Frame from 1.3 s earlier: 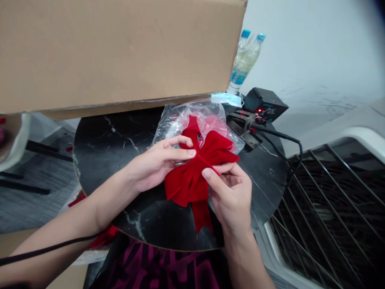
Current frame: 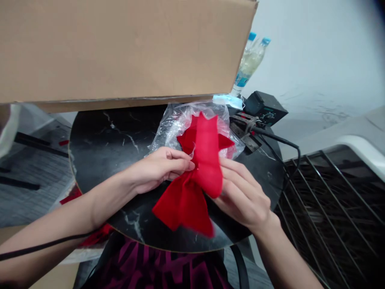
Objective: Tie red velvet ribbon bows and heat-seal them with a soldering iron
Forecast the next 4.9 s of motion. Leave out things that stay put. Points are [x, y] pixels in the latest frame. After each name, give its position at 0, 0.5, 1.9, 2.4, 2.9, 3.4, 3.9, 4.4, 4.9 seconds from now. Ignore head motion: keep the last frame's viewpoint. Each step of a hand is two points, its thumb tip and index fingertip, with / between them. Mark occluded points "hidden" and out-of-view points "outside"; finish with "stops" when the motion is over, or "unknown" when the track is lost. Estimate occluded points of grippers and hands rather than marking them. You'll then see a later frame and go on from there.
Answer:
red velvet ribbon bow: [195, 177] [190, 169] [179, 172] [183, 175] [176, 183] [176, 186] [181, 175] [182, 165] [181, 160]
left hand: [201, 167]/[198, 167] [194, 162]/[189, 160] [185, 167]/[178, 166] [189, 170]/[188, 163] [187, 177]/[185, 155] [187, 188]/[193, 152] [190, 172]/[191, 152] [187, 161]/[183, 143] [183, 156]/[180, 136]
right hand: [210, 190]/[202, 186] [209, 242]/[191, 239] [218, 169]/[211, 163] [208, 189]/[192, 184] [192, 181]/[187, 177] [187, 179]/[186, 177] [197, 181]/[196, 175] [199, 173]/[196, 167] [183, 167]/[183, 169]

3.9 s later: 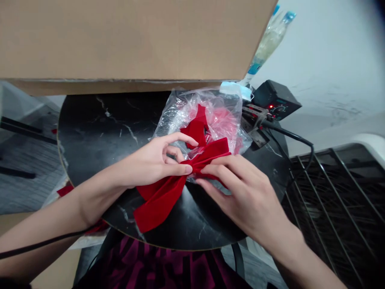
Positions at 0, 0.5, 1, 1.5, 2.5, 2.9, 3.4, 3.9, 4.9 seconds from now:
red velvet ribbon bow: [186, 173] [188, 162] [188, 156] [191, 157] [194, 180] [193, 181] [193, 186] [199, 179] [193, 175]
black soldering iron: [277, 128] [277, 128] [277, 128] [277, 128] [277, 128] [277, 128] [277, 128] [277, 128] [311, 180]
left hand: [198, 170]/[197, 147] [194, 158]/[189, 137] [191, 152]/[186, 128] [192, 152]/[186, 131] [203, 177]/[194, 153] [201, 170]/[197, 147] [199, 177]/[203, 160] [198, 174]/[205, 175] [192, 168]/[196, 162]
right hand: [205, 181]/[204, 174] [208, 172]/[204, 165] [190, 164]/[189, 166] [228, 188]/[226, 183] [211, 176]/[202, 164] [213, 175]/[200, 169] [204, 177]/[208, 172] [240, 164]/[242, 154] [244, 161]/[245, 158]

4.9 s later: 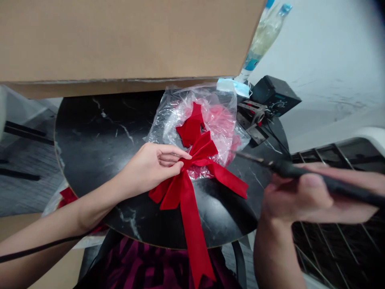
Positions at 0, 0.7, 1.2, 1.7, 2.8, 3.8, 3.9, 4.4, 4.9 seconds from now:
black soldering iron: [307, 176] [253, 200] [249, 199] [249, 201] [249, 205] [347, 155] [346, 143] [310, 126] [284, 120]
left hand: [186, 166]/[191, 160] [185, 171]/[193, 163] [185, 169]/[193, 163] [184, 170]/[193, 163] [185, 169]/[193, 163] [183, 168]/[190, 161] [184, 167]/[190, 161] [185, 162]/[190, 158] [188, 163]/[184, 153]
right hand: [239, 158]/[241, 155] [218, 183]/[224, 183] [218, 186]/[226, 186] unknown

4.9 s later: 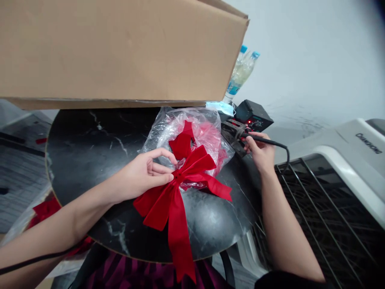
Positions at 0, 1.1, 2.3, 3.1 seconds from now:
red velvet ribbon bow: [178, 181] [208, 188] [78, 250] [78, 236]
black soldering iron: [259, 139] hidden [210, 207] [210, 207]
left hand: [178, 175]/[175, 166] [121, 159]/[125, 171] [28, 252]/[52, 243] outside/[26, 213]
right hand: [246, 138]/[250, 133] [194, 194]/[181, 162] outside/[75, 232] [70, 269]/[72, 220]

